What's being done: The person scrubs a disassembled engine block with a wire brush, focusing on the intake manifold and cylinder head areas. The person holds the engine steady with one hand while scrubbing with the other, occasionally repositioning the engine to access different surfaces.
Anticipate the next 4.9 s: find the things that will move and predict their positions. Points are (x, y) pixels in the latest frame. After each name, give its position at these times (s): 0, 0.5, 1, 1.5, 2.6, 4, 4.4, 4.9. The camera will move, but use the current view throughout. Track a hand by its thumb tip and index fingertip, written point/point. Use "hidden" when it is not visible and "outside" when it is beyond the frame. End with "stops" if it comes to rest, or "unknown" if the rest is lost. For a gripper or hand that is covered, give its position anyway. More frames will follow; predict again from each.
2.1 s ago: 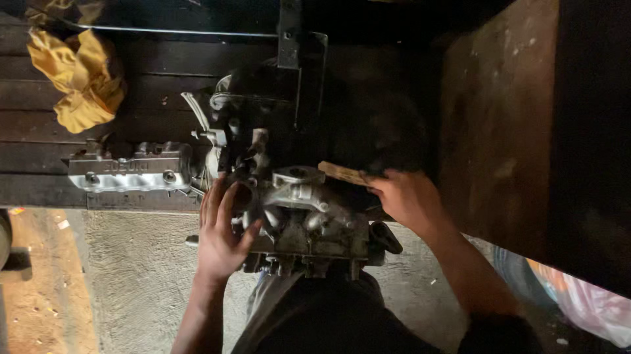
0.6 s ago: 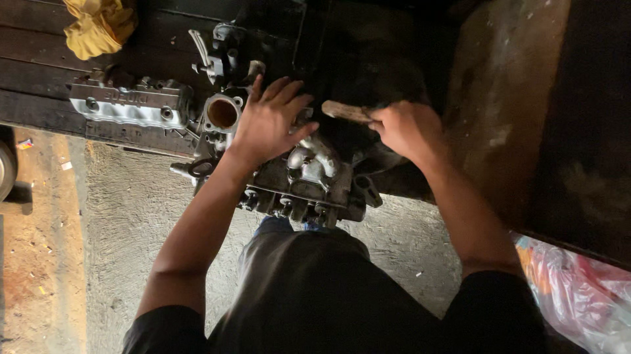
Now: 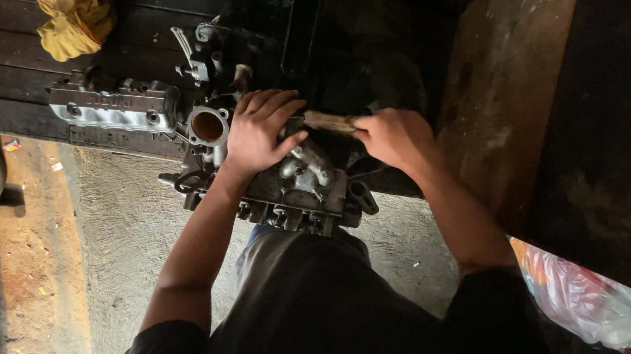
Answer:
wooden-handled wire brush: (337, 124) (344, 115) (351, 116) (337, 79) (330, 110) (341, 110) (336, 80) (346, 96)
left hand: (307, 132)/(298, 101) (304, 135)/(297, 97) (303, 138)/(295, 98) (302, 141)/(293, 103) (302, 139)/(294, 101) (293, 137)/(285, 99) stops
right hand: (360, 135)/(355, 129) (356, 126)/(358, 120) (367, 140)/(367, 120) (344, 115)/(343, 93) (346, 143)/(338, 115) (350, 147)/(346, 128) (344, 118)/(343, 89) (358, 132)/(357, 107)

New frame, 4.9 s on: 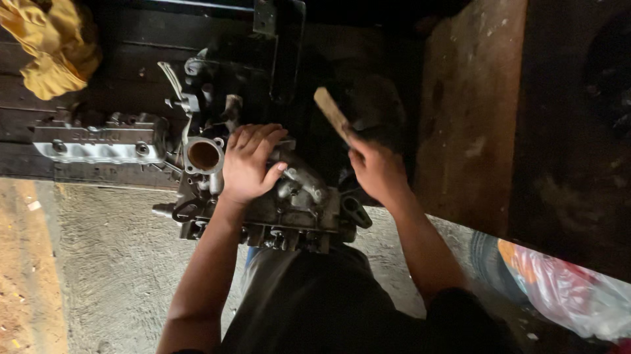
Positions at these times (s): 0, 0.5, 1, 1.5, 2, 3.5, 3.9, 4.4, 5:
wooden-handled wire brush: (337, 119) (326, 116) (343, 94) (346, 113) (331, 121) (336, 133) (335, 98) (349, 117) (334, 118)
left hand: (290, 161)/(280, 129) (289, 163)/(275, 123) (290, 160)/(275, 122) (291, 161)/(276, 121) (292, 160)/(277, 120) (293, 162)/(278, 122) (292, 163)/(278, 122) (293, 162)/(278, 122) (260, 106)/(246, 89)
right hand: (350, 153)/(348, 129) (334, 151)/(332, 123) (346, 126)/(352, 102) (351, 143)/(357, 120) (341, 155)/(341, 134) (346, 161)/(341, 135) (346, 132)/(345, 105) (371, 138)/(368, 110) (360, 114)/(352, 100)

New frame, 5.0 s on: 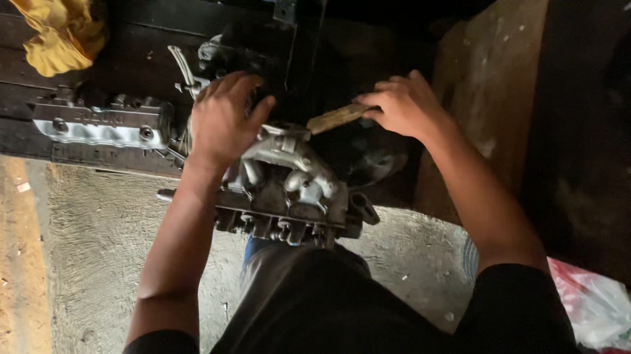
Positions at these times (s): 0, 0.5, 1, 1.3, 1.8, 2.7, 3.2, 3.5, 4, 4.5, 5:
wooden-handled wire brush: (341, 116) (348, 80) (340, 109) (355, 74) (340, 109) (361, 79) (352, 78) (337, 99) (362, 98) (395, 159) (363, 147)
left hand: (270, 98)/(256, 80) (270, 90)/(250, 70) (267, 88)/(251, 70) (268, 87)/(251, 69) (266, 88)/(248, 69) (264, 99)/(247, 81) (262, 96)/(246, 79) (263, 96)/(245, 79) (259, 95)/(242, 76) (259, 93)/(244, 78) (255, 93)/(239, 81)
right hand: (368, 115)/(360, 100) (373, 75)/(369, 70) (357, 102)/(354, 90) (375, 71)/(373, 56) (359, 108)/(357, 93) (379, 78)/(378, 65) (369, 93)/(369, 75) (356, 128)/(350, 102) (371, 130)/(370, 121) (400, 175)/(399, 159) (379, 173)/(375, 159)

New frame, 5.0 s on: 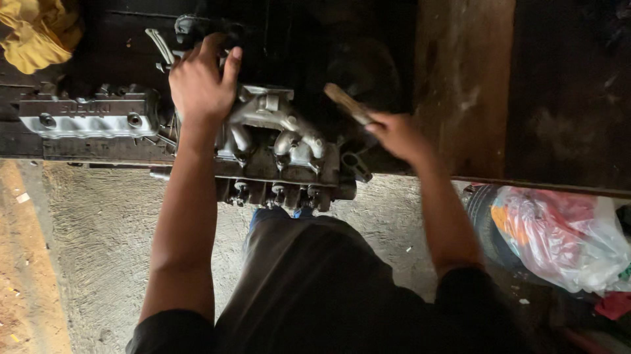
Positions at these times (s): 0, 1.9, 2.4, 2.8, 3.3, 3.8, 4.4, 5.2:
wooden-handled wire brush: (353, 107) (369, 95) (342, 98) (338, 56) (359, 47) (351, 52) outside outside
right hand: (371, 131)/(367, 120) (371, 129)/(390, 111) (351, 119)/(351, 93) (353, 80)/(356, 63) (373, 71)/(375, 53) (369, 76)/(364, 60) outside outside

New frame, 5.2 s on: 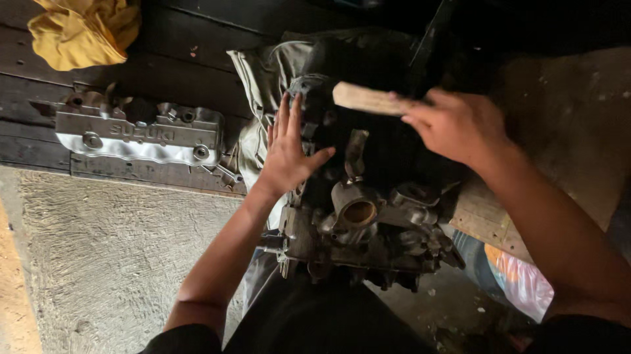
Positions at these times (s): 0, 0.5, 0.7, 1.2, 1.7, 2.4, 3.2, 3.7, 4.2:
wooden-handled wire brush: (380, 102) (387, 87) (373, 113) (376, 105) (368, 106) (381, 102) (393, 83) (388, 99) (365, 99)
left hand: (332, 153)/(293, 92) (333, 148)/(293, 96) (327, 144)/(293, 99) (318, 105)/(302, 65) (310, 104)/(310, 67) (306, 110)/(306, 70) (311, 106)/(292, 68) (305, 164)/(290, 133) (302, 176)/(286, 148)
right hand: (407, 119)/(399, 98) (410, 113)/(406, 101) (403, 133)/(386, 114) (404, 127)/(401, 109) (394, 132)/(388, 111) (402, 123)/(399, 109) (412, 113)/(408, 96) (410, 109)/(401, 86) (388, 88)/(391, 74)

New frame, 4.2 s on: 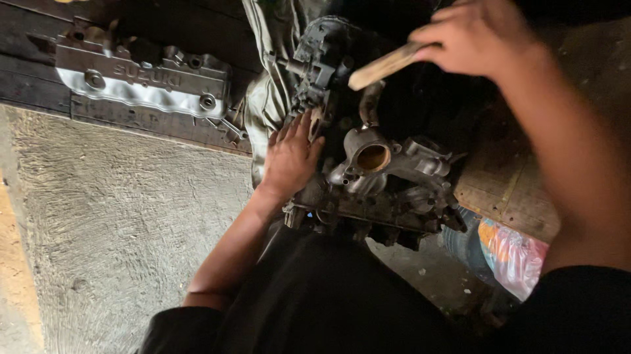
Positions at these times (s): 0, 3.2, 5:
wooden-handled wire brush: (392, 63) (438, 37) (413, 86)
left hand: (321, 139)/(306, 110) (343, 45)/(339, 19) (341, 41)/(336, 16)
right hand: (417, 53)/(422, 38) (452, 50)/(463, 28) (426, 86)/(427, 63)

